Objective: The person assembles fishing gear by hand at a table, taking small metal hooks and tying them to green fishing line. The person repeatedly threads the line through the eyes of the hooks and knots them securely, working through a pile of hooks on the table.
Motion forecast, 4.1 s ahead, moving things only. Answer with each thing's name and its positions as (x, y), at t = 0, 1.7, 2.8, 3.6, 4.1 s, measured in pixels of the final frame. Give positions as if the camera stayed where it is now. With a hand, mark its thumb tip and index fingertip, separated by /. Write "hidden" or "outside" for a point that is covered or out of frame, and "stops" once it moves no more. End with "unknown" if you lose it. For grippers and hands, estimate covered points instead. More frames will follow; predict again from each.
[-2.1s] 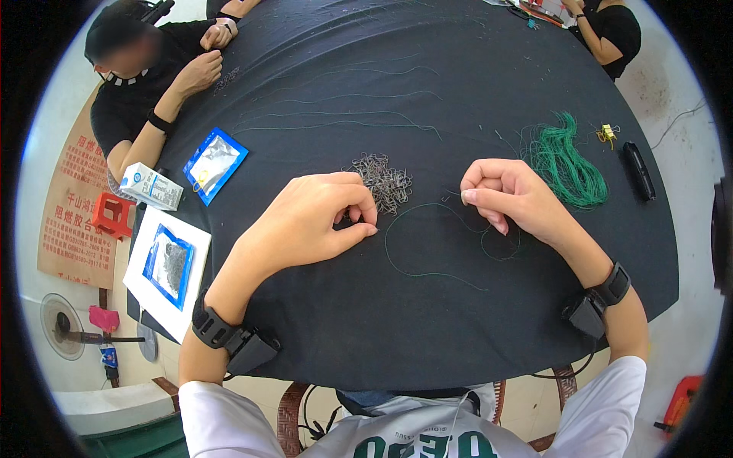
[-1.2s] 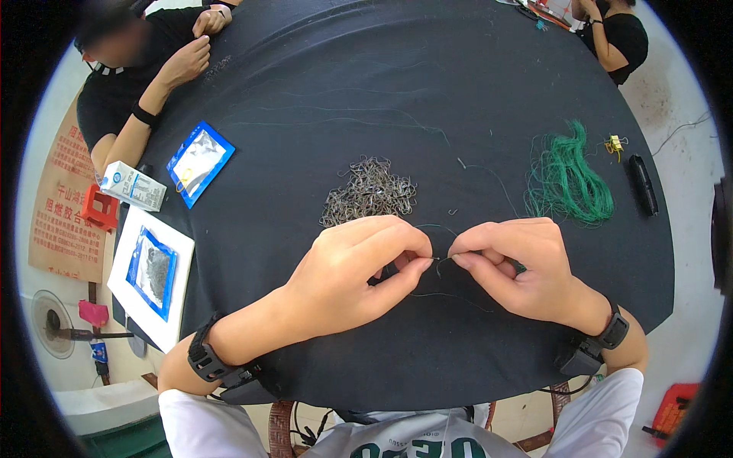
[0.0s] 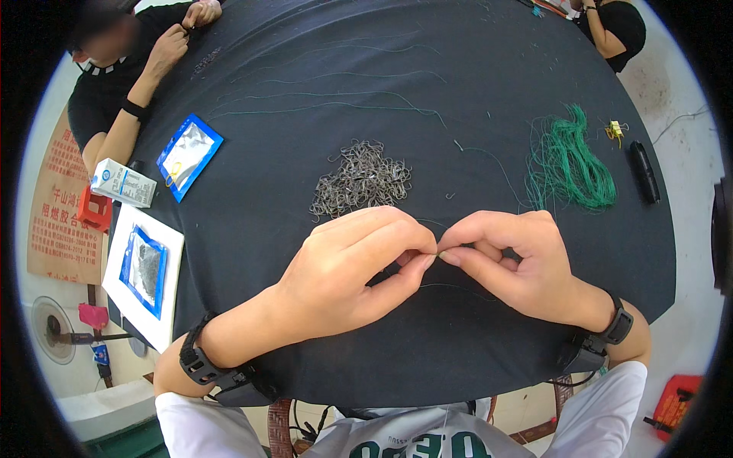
right hand: (454, 256)/(447, 246) (458, 258)/(447, 268) (455, 258)/(434, 264) (451, 262)/(441, 271) unknown

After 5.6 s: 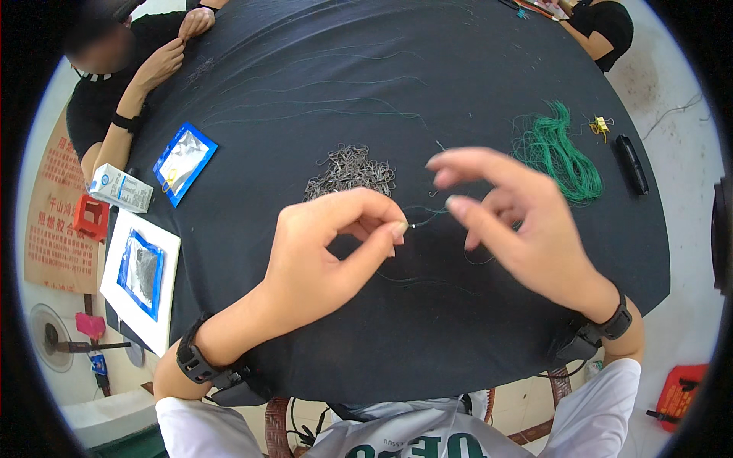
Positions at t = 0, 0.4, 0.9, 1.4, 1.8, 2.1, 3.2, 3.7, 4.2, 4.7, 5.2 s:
single strand of green fishing line: (428, 218) (419, 191) (432, 227) (440, 205) (432, 206) (434, 204) (437, 203) (433, 202) (415, 201) (420, 203) (423, 198)
small metal fishing hook: (410, 226) (390, 198) (416, 232) (419, 242) (416, 241) (418, 244) (421, 249) (420, 249) (417, 244) stops
left hand: (392, 231)/(396, 224) (377, 201)/(385, 199) (401, 226)/(412, 232) (405, 237)/(413, 243) (400, 237)/(411, 240) (403, 239)/(412, 242) (405, 242)/(412, 245) (406, 246)/(411, 249) (402, 238)/(409, 238) (404, 238)/(412, 241) (407, 243)/(410, 235)
right hand: (465, 209)/(448, 175) (478, 283)/(479, 268) (455, 266)/(451, 262) (450, 253)/(440, 246) (452, 253)/(441, 242) (450, 253)/(440, 242) (444, 254)/(440, 241) (441, 249)/(437, 237) (441, 255)/(436, 231) (440, 261)/(434, 238) (441, 252)/(436, 227)

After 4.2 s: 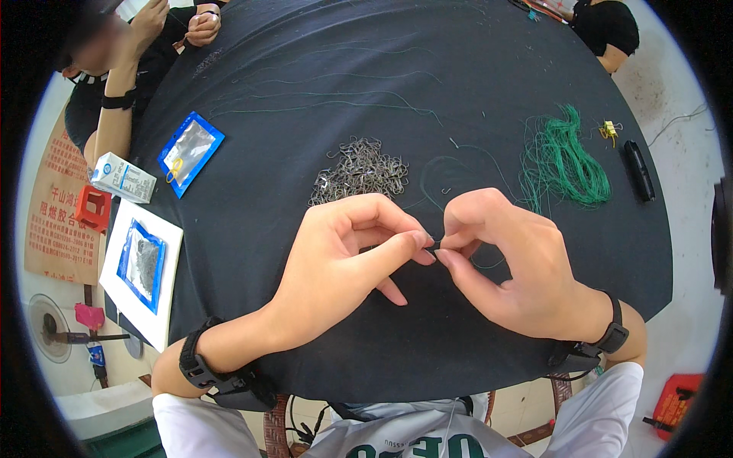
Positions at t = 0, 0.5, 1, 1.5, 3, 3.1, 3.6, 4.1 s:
single strand of green fishing line: (431, 197) (436, 200) (439, 194) (438, 207) (444, 203) (443, 203) (442, 233) (450, 239)
right hand: (455, 253)/(452, 228) (453, 260)/(451, 235) (455, 250)/(453, 224) (460, 242)/(457, 222) (467, 238)/(464, 229) (468, 238)/(462, 230) (472, 235)/(459, 214) (469, 249)/(454, 207)

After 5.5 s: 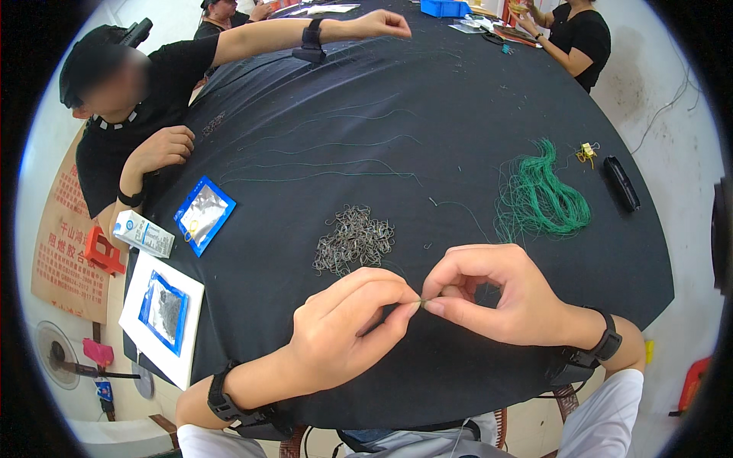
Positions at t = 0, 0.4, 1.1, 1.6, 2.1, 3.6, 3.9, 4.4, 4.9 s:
single strand of green fishing line: (421, 302) (422, 300) (417, 291) (420, 287) (416, 290) (421, 300) (420, 299) (419, 294) (416, 293)
small metal fishing hook: (421, 302) (422, 300) (426, 291) (428, 287) (426, 292) (421, 300) (420, 299) (417, 294) (413, 286)
left hand: (406, 306)/(406, 295) (404, 304)/(408, 295) (398, 303)/(407, 282) (402, 300)/(405, 291) (389, 292)/(397, 280) (407, 309)/(411, 296) (408, 302)/(406, 296) (405, 298)/(403, 292) (401, 296)/(402, 284)
right hand: (435, 305)/(434, 303) (437, 304)/(430, 302) (438, 292)/(434, 292) (440, 286)/(434, 287) (437, 291)/(428, 292) unknown

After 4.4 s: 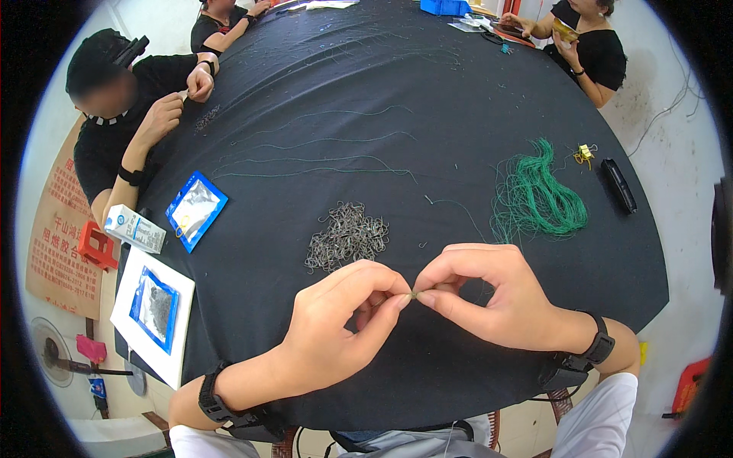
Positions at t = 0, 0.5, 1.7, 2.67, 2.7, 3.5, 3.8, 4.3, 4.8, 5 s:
single strand of green fishing line: (413, 294) (411, 293) (413, 265) (441, 244) (442, 243) (428, 248) (429, 248) (432, 241) (415, 264) (411, 273)
small metal fishing hook: (412, 294) (408, 286) (397, 272) hidden hidden (415, 295) (417, 297) hidden hidden hidden
left hand: (399, 298)/(398, 292) (395, 296)/(397, 283) (378, 278)/(378, 269) (396, 308)/(404, 301) (396, 311)/(405, 303) (393, 302)/(396, 288) (394, 300)/(399, 292) (400, 321)/(403, 307) stops
right hand: (430, 296)/(426, 292) (432, 287)/(423, 279) (425, 304)/(420, 291) (467, 311)/(443, 284) (467, 309)/(444, 281) (441, 304)/(439, 292) (437, 301)/(435, 296) (439, 293)/(435, 287) (426, 309)/(425, 304) (424, 313)/(420, 309)

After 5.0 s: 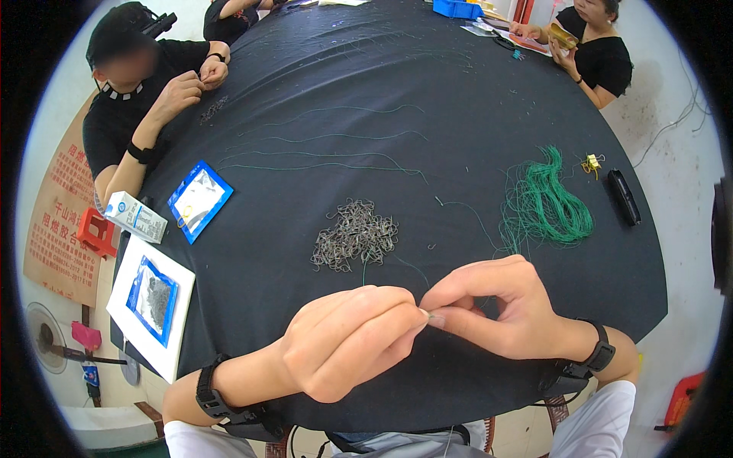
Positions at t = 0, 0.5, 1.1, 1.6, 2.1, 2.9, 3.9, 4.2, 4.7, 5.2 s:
single strand of green fishing line: (421, 274) (436, 253) (431, 254) (450, 251) (436, 253) (433, 255) (428, 262) (424, 263) (435, 259) (442, 251)
small metal fishing hook: hidden (423, 296) (420, 294) (427, 306) (435, 317) (422, 294) hidden hidden hidden hidden
left hand: (405, 317)/(413, 308) (399, 300)/(402, 290) (398, 298)/(401, 288) (404, 303)/(413, 295) (406, 323)/(414, 308) (400, 300)/(404, 287) (406, 327)/(414, 313) (403, 317)/(407, 302) (402, 296)/(410, 290) (408, 328)/(415, 314)
right hand: (433, 315)/(428, 311) (447, 315)/(440, 307) (444, 317)/(431, 299) (465, 317)/(447, 297) (444, 296)/(441, 283) (441, 322)/(433, 307) (441, 311)/(432, 306) (437, 323)/(431, 317) (444, 325)/(432, 315) (452, 293)/(447, 284)

